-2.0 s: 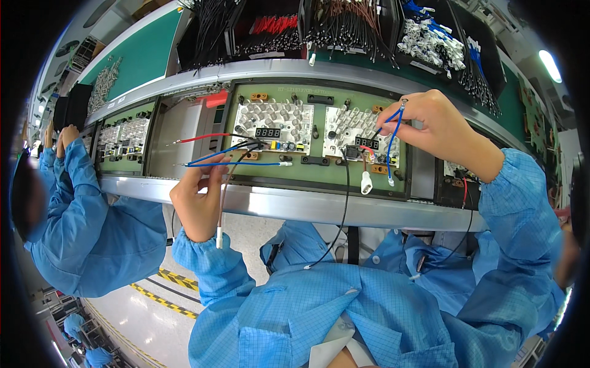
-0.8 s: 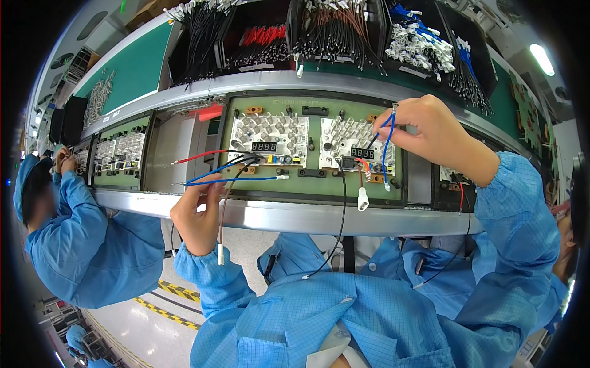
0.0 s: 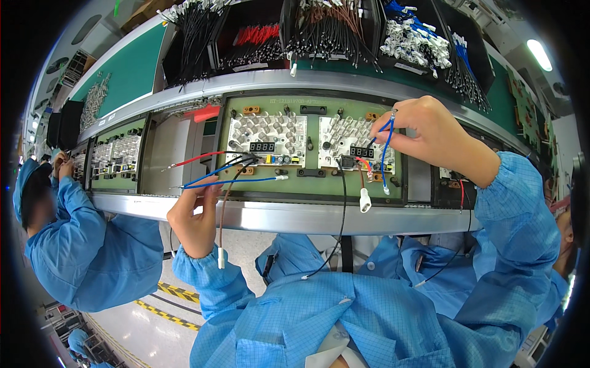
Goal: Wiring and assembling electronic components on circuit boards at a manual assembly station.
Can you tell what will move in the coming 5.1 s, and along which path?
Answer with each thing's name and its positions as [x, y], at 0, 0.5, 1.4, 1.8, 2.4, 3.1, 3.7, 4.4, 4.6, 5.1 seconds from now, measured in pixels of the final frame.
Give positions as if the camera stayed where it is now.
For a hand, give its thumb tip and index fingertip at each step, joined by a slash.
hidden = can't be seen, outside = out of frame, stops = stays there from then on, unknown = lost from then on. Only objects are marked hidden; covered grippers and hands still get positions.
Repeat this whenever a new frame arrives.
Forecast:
blue double wire with ring terminal: [392, 124] [381, 172] stops
blue wire with white connector: hidden hidden hidden [498, 33] [439, 296] [471, 226] [430, 143] [411, 145] [408, 148] [421, 203]
blue wire with white connector: hidden hidden hidden [496, 29] [435, 305] [197, 217] [219, 200] [279, 245] [274, 238] [262, 220]
left hand: [212, 186]/[212, 177] [213, 188]/[213, 184] [231, 196]/[232, 192] [239, 246]/[235, 246] [369, 291]/[386, 266] [284, 204]/[295, 203] [272, 177]/[273, 171] [278, 180]/[288, 175] [285, 179]/[291, 171] [265, 165]/[265, 152]
right hand: [387, 138]/[378, 133] [385, 146]/[373, 135] [473, 77]/[482, 84] [511, 52]/[515, 59] [416, 286]/[424, 267] [433, 195]/[432, 190] [382, 146]/[381, 143] [380, 151]/[375, 145] [381, 155]/[375, 151] [402, 204]/[407, 190]

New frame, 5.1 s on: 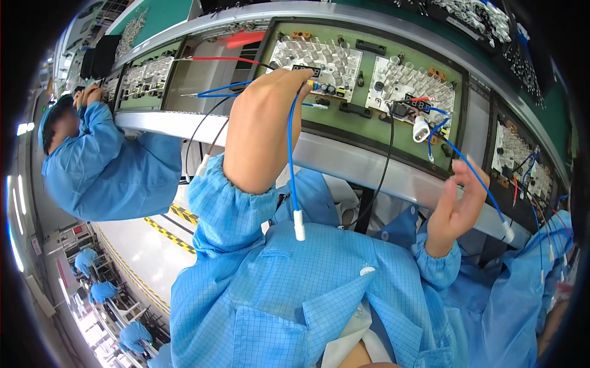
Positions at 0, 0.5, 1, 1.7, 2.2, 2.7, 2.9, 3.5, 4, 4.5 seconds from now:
blue wire with white connector: [289, 143] [304, 118] [304, 113] [319, 138] [246, 132] stops
left hand: [307, 87]/[309, 74] [300, 87]/[304, 82] [303, 88]/[309, 82] [299, 99]/[309, 75] [281, 188]/[267, 206] [161, 94]/[142, 77] [205, 83]/[202, 62] [239, 112]/[241, 79] [227, 108]/[231, 86] [228, 101]/[233, 94]
right hand: [449, 177]/[459, 162] [464, 202]/[490, 188] [456, 203]/[479, 189] [438, 200]/[449, 190] [430, 193]/[425, 191] [431, 192]/[431, 198] [427, 191]/[427, 194] [430, 194]/[430, 192] [422, 187]/[423, 186] [416, 190]/[423, 200]

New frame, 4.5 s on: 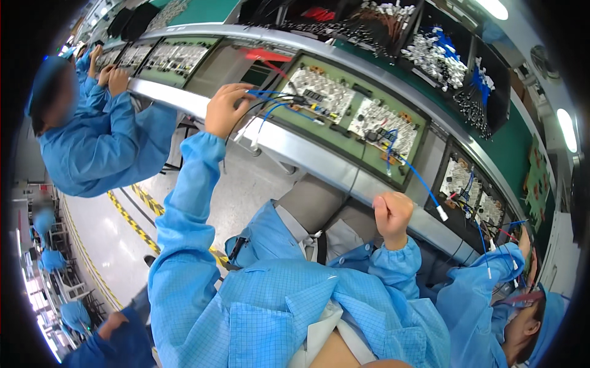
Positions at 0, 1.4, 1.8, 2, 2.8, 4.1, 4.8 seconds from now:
green pallet with circuit boards: [178, 59] [203, 64] [211, 64] [220, 64] [222, 65] stops
left hand: [246, 100]/[251, 97] [223, 97]/[220, 97] [230, 100]/[227, 99] [241, 107]/[237, 105] [264, 118]/[257, 116] outside [263, 5]/[262, 3]
right hand: [376, 197]/[382, 206] [383, 194]/[383, 197] [369, 181]/[367, 176] [390, 191]/[389, 182] [387, 198]/[388, 186] [383, 266]/[394, 272] [376, 256]/[384, 253]

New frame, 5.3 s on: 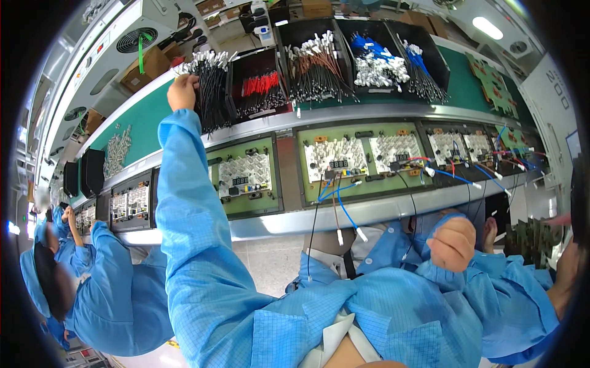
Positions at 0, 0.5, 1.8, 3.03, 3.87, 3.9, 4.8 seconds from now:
black wire with white connector: [196, 81] [157, 127] [128, 257] [146, 244] [152, 246] [154, 246] [153, 240]
black wire with white connector: [199, 81] [148, 166] [131, 240] [150, 224] [145, 216] [145, 215] [209, 221]
left hand: [191, 77]/[192, 77] [142, 97]/[149, 91] [153, 214]/[150, 212] [176, 200]/[172, 197] stops
right hand: [429, 244]/[434, 236] [255, 65]/[276, 47] [191, 168]/[192, 157] [211, 140]/[208, 135] [213, 152]/[210, 149] [216, 159]/[212, 156] [231, 182]/[229, 182]

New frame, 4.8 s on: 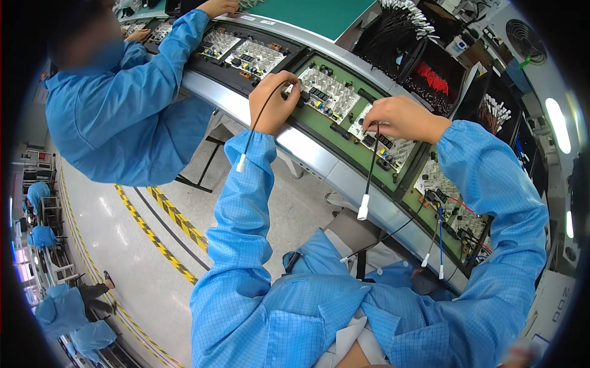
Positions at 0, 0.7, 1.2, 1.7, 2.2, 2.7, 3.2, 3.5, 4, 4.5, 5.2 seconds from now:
black wire with white connector: [373, 161] [336, 180] stops
red wire with ring terminal: hidden hidden hidden hidden [442, 24] [393, 78] [293, 76] [291, 73] [292, 66] [284, 75] [291, 73]
red wire with ring terminal: hidden hidden hidden hidden [435, 24] [383, 65] [465, 97] [456, 112] [457, 109] [444, 119] [397, 117]
left hand: [296, 86]/[295, 81] [285, 94]/[284, 84] [299, 149]/[307, 136] [287, 155]/[292, 137] [283, 155]/[289, 145] [360, 103]/[361, 96] [301, 85]/[302, 82] [294, 87]/[299, 85] [291, 89]/[294, 89] [291, 91]/[292, 88] [291, 100]/[285, 87]
right hand: [373, 130]/[370, 128] [388, 104]/[391, 102] [436, 86]/[444, 92] [429, 74]/[435, 70] [426, 52]/[434, 57] [380, 98]/[392, 96] [455, 120]/[458, 120] [451, 139]/[457, 135] [451, 134]/[459, 129] [437, 137]/[441, 133] [396, 124]/[394, 122]

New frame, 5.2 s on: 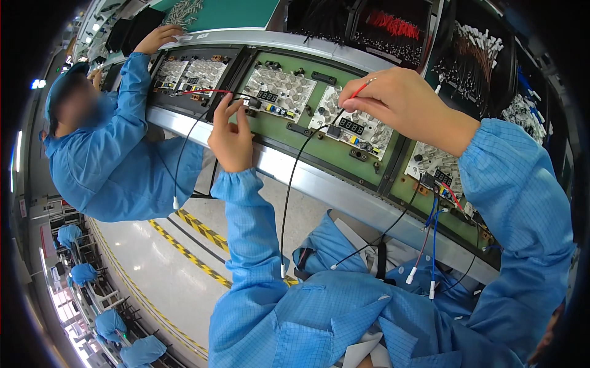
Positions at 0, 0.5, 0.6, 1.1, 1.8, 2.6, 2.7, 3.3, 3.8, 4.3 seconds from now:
red wire with ring terminal: [355, 94] [338, 102] [325, 112] [310, 107] [297, 107] stops
brown wire with white connector: hidden hidden hidden hidden hidden [479, 45] [475, 36] hidden [137, 105] [173, 117]
brown wire with white connector: hidden hidden hidden hidden hidden [483, 45] [479, 36] hidden [97, 149] [267, 45]
left hand: [243, 109]/[233, 98] [228, 127]/[229, 120] [228, 127]/[229, 120] [229, 122]/[230, 115] [228, 118]/[230, 111] [229, 117]/[230, 110] [227, 118]/[229, 111] [203, 140]/[207, 124] [258, 120]/[256, 103] [217, 114]/[220, 107]
right hand: [351, 105]/[354, 102] [337, 114]/[339, 111] [328, 123]/[332, 117] [319, 116]/[330, 113] [427, 21]/[421, 23] [476, 49]/[484, 47] [475, 44]/[484, 45] unknown

